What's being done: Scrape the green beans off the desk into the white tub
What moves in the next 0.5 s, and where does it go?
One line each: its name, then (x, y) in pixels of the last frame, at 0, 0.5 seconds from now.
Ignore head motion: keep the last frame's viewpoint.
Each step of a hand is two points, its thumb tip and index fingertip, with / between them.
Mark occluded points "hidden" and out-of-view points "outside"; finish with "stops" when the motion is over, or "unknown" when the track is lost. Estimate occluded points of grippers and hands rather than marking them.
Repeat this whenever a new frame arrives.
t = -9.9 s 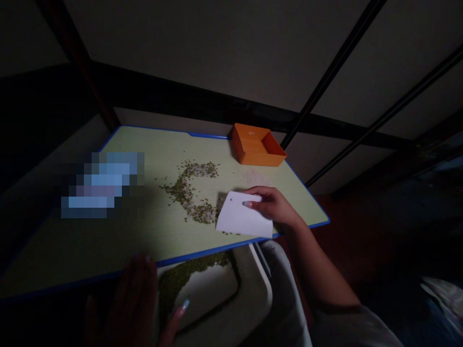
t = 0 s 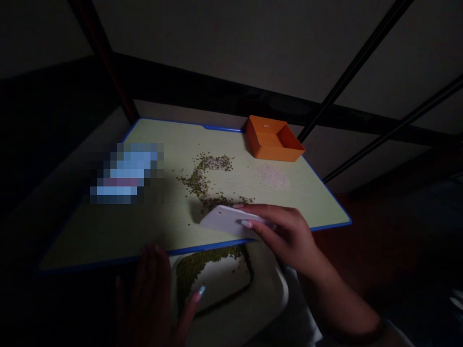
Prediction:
white scraper card: (233, 221) (212, 201)
pile of green beans: (207, 183) (208, 172)
right hand: (251, 223)/(237, 209) (215, 195)/(208, 184)

